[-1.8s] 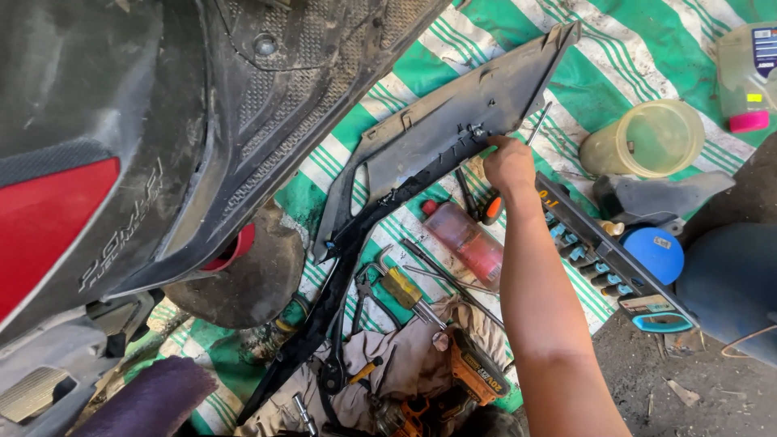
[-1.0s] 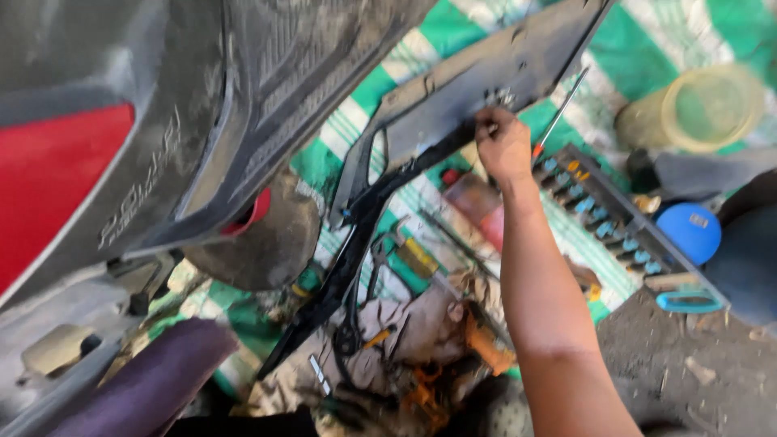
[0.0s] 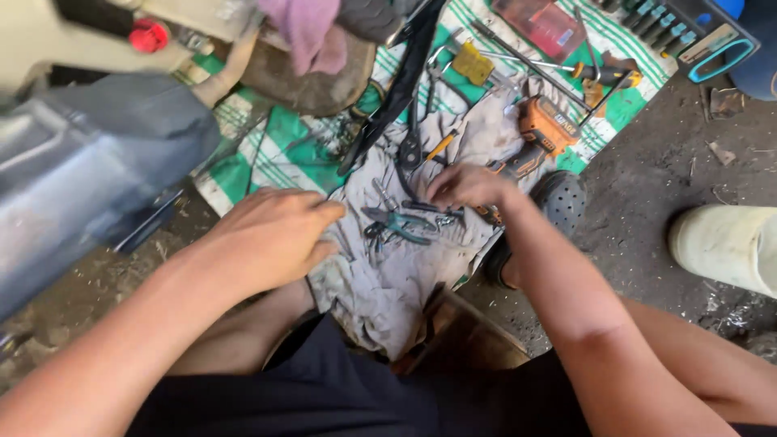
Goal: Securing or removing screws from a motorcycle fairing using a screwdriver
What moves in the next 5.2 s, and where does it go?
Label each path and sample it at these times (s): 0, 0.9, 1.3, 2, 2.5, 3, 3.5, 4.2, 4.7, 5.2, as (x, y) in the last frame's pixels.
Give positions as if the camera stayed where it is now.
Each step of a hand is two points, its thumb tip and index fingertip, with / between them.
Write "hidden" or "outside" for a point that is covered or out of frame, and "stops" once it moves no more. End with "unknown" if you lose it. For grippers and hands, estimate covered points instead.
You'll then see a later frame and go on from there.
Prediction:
black T-handle socket wrench: (541, 73) (541, 73) (541, 73) (541, 73) (541, 73) (541, 73) (541, 73) (552, 64) (606, 117) (399, 371)
bunch of small silver bolts: (446, 220) (446, 220) hidden hidden hidden (441, 175) (445, 161) (457, 162) (385, 142) (284, 114)
left hand: (323, 248)/(328, 221) (291, 386)/(288, 323) (303, 369)/(299, 317) (312, 336)/(307, 288) (367, 290)/(371, 259) (413, 146)/(431, 158) (441, 140)/(462, 133) (473, 137)/(475, 143) (418, 155)/(425, 128) (258, 83)/(266, 77)
right hand: (443, 206)/(430, 201) (413, 240)/(409, 233) (445, 217)/(440, 206) (442, 223)/(440, 203) (443, 217)/(439, 211) (445, 175)/(440, 166) (585, 81)/(581, 75) (588, 93)/(599, 89) (653, 132)/(663, 123) (493, 321)/(475, 273)

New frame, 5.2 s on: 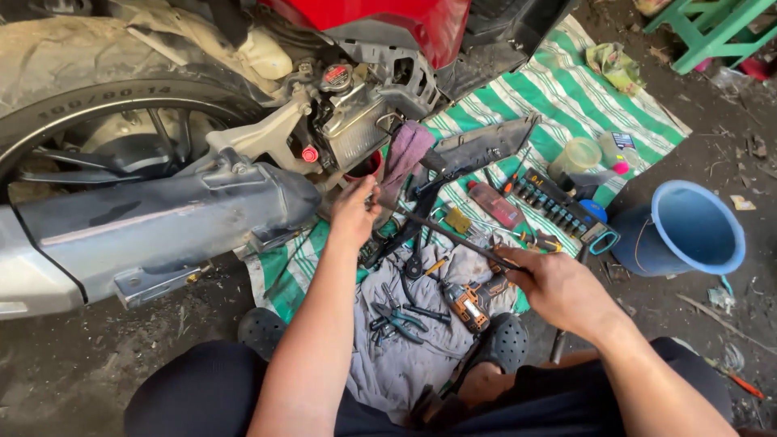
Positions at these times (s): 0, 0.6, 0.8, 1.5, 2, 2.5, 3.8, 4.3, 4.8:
black T-handle socket wrench: (486, 252) (463, 218) (453, 212) (449, 196) (448, 196) (468, 191) (463, 194) (440, 195) (441, 194)
bunch of small silver bolts: (369, 202) (352, 193) (357, 177) (385, 172) (379, 167) (374, 170) (380, 174) (380, 172) (378, 165)
single silver bolt: hidden (349, 172) (353, 166) (371, 141) (373, 139) (367, 148) (369, 152) (367, 147) (366, 144)
left hand: (369, 179)/(371, 178) (345, 175)/(352, 173) (347, 157)/(353, 158) (366, 145)/(378, 137) (364, 143)/(381, 138) (361, 150)/(374, 144) (364, 154)/(376, 148) (363, 150)/(377, 141) (364, 149)/(378, 142)
right hand: (514, 278)/(500, 258) (514, 259)/(503, 240) (504, 259)/(491, 235) (494, 249)/(487, 230) (491, 251)/(483, 231) (520, 245)/(511, 226) (520, 245)/(508, 225) (494, 246)/(483, 228) (496, 246)/(486, 227)

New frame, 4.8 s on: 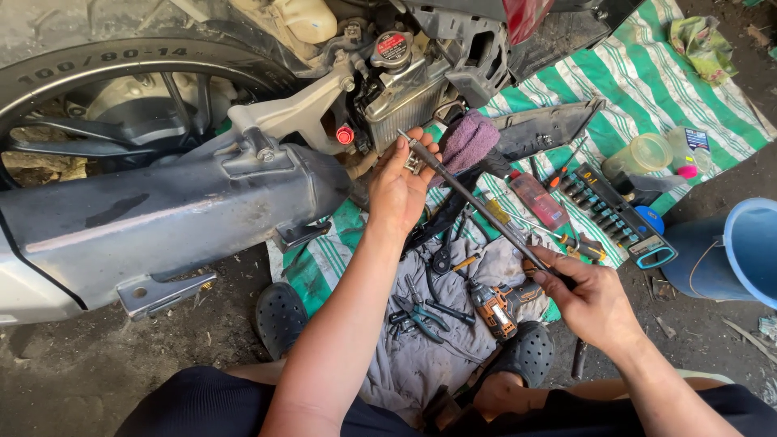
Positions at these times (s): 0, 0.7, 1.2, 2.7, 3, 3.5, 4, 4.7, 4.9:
black T-handle socket wrench: (498, 225) (490, 232) (462, 214) (460, 191) (456, 192) (454, 195) (455, 187) (470, 182) (469, 176)
bunch of small silver bolts: (414, 163) (409, 162) (388, 138) hidden (404, 145) hidden hidden (393, 160) (399, 149)
single silver bolt: (403, 135) (404, 132) (376, 100) hidden hidden hidden hidden hidden hidden
left hand: (401, 141)/(417, 133) (399, 136)/(415, 130) (373, 105)/(388, 107) (389, 96)/(401, 103) (400, 113)/(415, 113) (421, 142)/(433, 145) (421, 126)/(437, 141) (344, 116)/(407, 127) (348, 91)/(410, 111)
right hand: (542, 279)/(533, 253) (533, 283)/(519, 259) (490, 255)/(476, 227) (487, 233)/(475, 207) (489, 232)/(472, 208) (502, 225)/(462, 211) (463, 218)/(458, 214) (468, 191)/(472, 186) (467, 186)/(474, 182)

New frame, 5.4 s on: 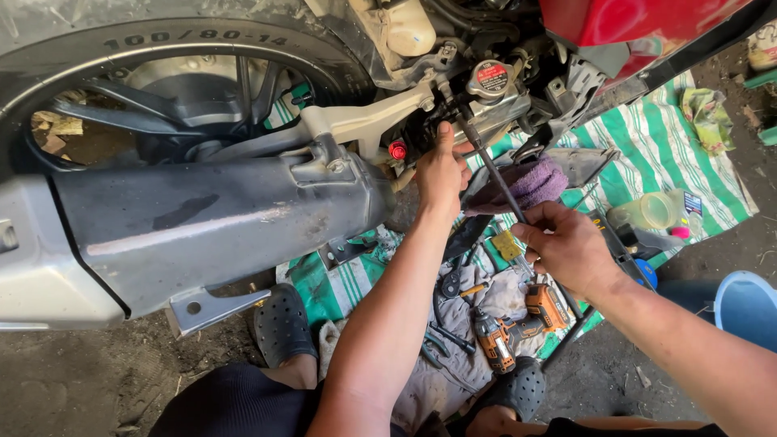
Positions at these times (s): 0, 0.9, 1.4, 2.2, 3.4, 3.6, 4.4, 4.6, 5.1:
black T-handle socket wrench: (522, 220) (514, 227) (510, 222) (510, 223) (509, 228) (514, 225) (509, 221) (511, 213) (517, 199)
right hand: (517, 231)/(524, 228) (511, 220)/(503, 224) (503, 208)/(500, 215) (496, 192)/(492, 204) (484, 179)/(490, 193) (497, 174)/(492, 192) (489, 176)/(489, 186) (492, 169)/(485, 182) (493, 167)/(496, 174)

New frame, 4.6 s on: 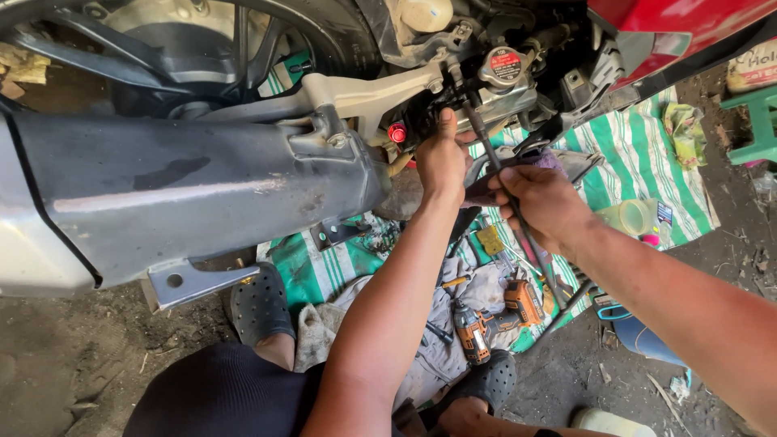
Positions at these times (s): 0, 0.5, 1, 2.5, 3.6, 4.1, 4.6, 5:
black T-handle socket wrench: (518, 216) (526, 203) (513, 217) (529, 218) (515, 218) (506, 221) (540, 298) (509, 340)
left hand: (447, 109)/(472, 134) (451, 108)/(478, 134) (456, 115)/(480, 136) (452, 113)/(481, 139) (455, 116)/(482, 141) (436, 117)/(465, 152) (427, 241)/(424, 242) (433, 239)/(434, 241)
right hand: (504, 169)/(495, 182) (506, 168)/(506, 176) (492, 170)/(495, 170) (511, 162)/(509, 175) (499, 154)/(490, 177) (498, 156)/(485, 176) (504, 243)/(500, 250) (495, 324)/(489, 328)

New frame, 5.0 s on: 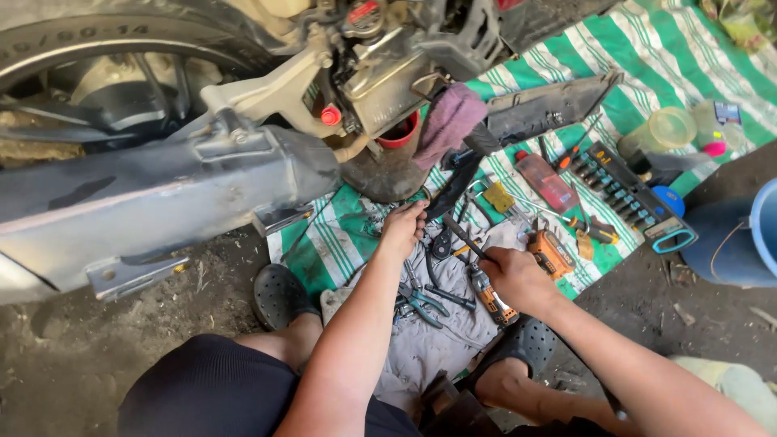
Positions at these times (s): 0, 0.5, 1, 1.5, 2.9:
black T-handle socket wrench: (504, 277) (491, 221) (488, 215) (455, 214) (450, 237)
bunch of small silver bolts: hidden hidden hidden (337, 185) (384, 191)
left hand: (421, 201)/(426, 203) (410, 199)/(410, 205) (436, 196)/(435, 204) (330, 159)/(336, 158) (393, 161)/(393, 170)
right hand: (483, 263)/(483, 269) (480, 225)/(476, 223) (471, 195)/(466, 199) (445, 203)/(439, 209) (436, 225)/(427, 221)

